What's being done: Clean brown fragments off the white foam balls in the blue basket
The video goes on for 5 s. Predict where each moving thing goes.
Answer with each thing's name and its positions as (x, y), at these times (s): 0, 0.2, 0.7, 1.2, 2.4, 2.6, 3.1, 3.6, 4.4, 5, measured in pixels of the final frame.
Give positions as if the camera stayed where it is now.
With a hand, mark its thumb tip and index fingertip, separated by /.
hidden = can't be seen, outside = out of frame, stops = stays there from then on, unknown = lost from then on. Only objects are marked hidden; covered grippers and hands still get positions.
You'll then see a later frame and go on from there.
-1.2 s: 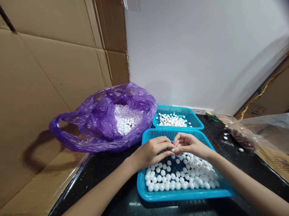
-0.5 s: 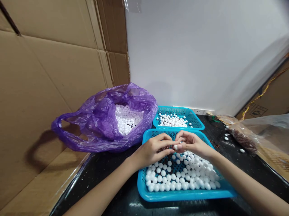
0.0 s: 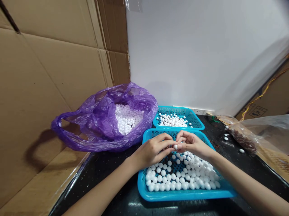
left hand: (172, 150)/(178, 146) (172, 150)/(177, 146) (171, 152)/(177, 150) (170, 154)/(176, 151) (164, 148)/(166, 150) (163, 151)/(165, 151) (170, 145)/(172, 147) (170, 148)/(173, 147) (175, 138)/(178, 138) (179, 129)/(180, 128)
right hand: (177, 147)/(178, 142) (177, 146)/(177, 142) (175, 150)/(178, 145) (175, 151)/(178, 145) (179, 144)/(177, 145) (178, 152)/(175, 151) (184, 157)/(180, 155) (186, 158)/(183, 154) (183, 131)/(181, 128) (182, 129)/(181, 127)

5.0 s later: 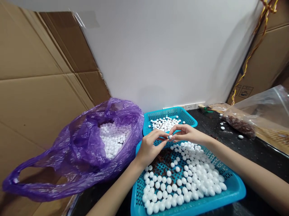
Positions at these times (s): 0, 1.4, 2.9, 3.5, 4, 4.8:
white foam ball: hidden (172, 147) (172, 140) stops
left hand: (168, 140)/(170, 137) (169, 142)/(172, 141) (166, 141)/(166, 146) (166, 142)/(167, 148) (167, 143)/(165, 151) (167, 142)/(165, 152)
right hand: (172, 139)/(171, 136) (181, 155)/(178, 158) (173, 144)/(175, 139) stops

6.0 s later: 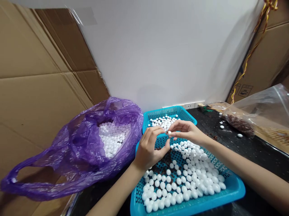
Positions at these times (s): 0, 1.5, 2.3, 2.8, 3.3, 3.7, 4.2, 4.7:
white foam ball: (169, 133) (168, 136) (167, 137) (168, 135) (169, 138) (168, 152) hidden hidden
left hand: (167, 139)/(166, 133) (166, 140)/(167, 141) (166, 139)/(167, 142) (166, 137)/(165, 134) (158, 133)/(160, 130) (155, 133)/(160, 131) (159, 139)/(164, 141) (163, 151)/(165, 151)
right hand: (171, 136)/(170, 132) (170, 137)/(171, 136) (169, 137)/(170, 136) (170, 137)/(170, 134) (171, 141)/(171, 134) (172, 157)/(166, 150) (170, 144)/(167, 141) (180, 148)/(174, 150)

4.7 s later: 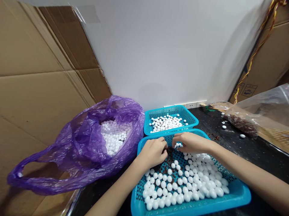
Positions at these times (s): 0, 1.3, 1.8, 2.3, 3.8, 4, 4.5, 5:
white foam ball: hidden hidden hidden (175, 165) (175, 159) (175, 159) (174, 156) (174, 156)
left hand: (164, 150)/(166, 150) (163, 148)/(166, 148) (165, 148)/(169, 149) (173, 164)/(176, 164) (173, 160)/(174, 158) stops
right hand: (181, 147)/(175, 149) (181, 144)/(173, 148) (182, 150)/(175, 150) (179, 144)/(175, 143) (186, 143)/(185, 149) (186, 142)/(185, 148) (184, 137)/(184, 140) (189, 144)/(187, 147)

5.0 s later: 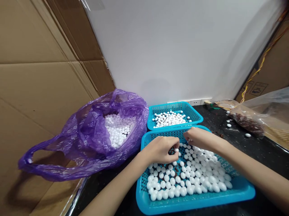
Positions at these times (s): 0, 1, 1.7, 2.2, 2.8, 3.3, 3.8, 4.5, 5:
white foam ball: hidden (177, 134) (173, 137) hidden hidden hidden hidden hidden hidden
handful of white foam balls: hidden hidden (169, 141) (168, 147) (164, 139) (165, 140) (170, 141) (167, 140) (167, 140)
left hand: (176, 153)/(177, 151) (165, 125)/(164, 132) (174, 136)/(177, 134) (175, 138)/(176, 138) (165, 133)/(166, 133) (166, 132)/(167, 133) (170, 134)/(170, 134) (168, 132)/(169, 133) (168, 132)/(168, 133)
right hand: (191, 140)/(190, 143) (178, 136)/(178, 133) (176, 140)/(173, 138) (177, 145)/(170, 143) (188, 158)/(187, 160) (189, 156)/(186, 158) (177, 142)/(172, 136) (190, 177)/(185, 180) (191, 179)/(186, 176)

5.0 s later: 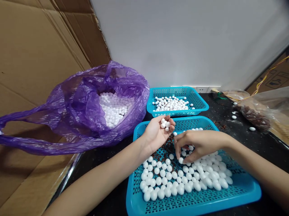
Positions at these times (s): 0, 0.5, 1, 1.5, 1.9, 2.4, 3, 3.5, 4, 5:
handful of white foam balls: (165, 125) (165, 124) (165, 124) (169, 127) (163, 126) (163, 126) (160, 123) (160, 122) (159, 119) (158, 120)
white foam ball: (181, 160) (192, 156) (194, 150) (171, 123) hidden hidden hidden hidden hidden hidden
left hand: (167, 117)/(168, 118) (167, 116)/(168, 117) (167, 116)/(168, 117) (171, 119)/(173, 119) (167, 114)/(163, 121) (167, 114)/(164, 120) (164, 110)/(160, 116) (164, 111)/(163, 115) (163, 108)/(162, 114) (163, 109)/(161, 114)
right hand: (186, 164)/(181, 162) (202, 166)/(190, 155) (200, 154)/(195, 150) (178, 122)/(175, 118) (179, 142)/(183, 143) (185, 163)/(172, 156) (183, 156)/(174, 153) (175, 131)/(174, 131) (196, 102)/(185, 106) (177, 150)/(172, 155)

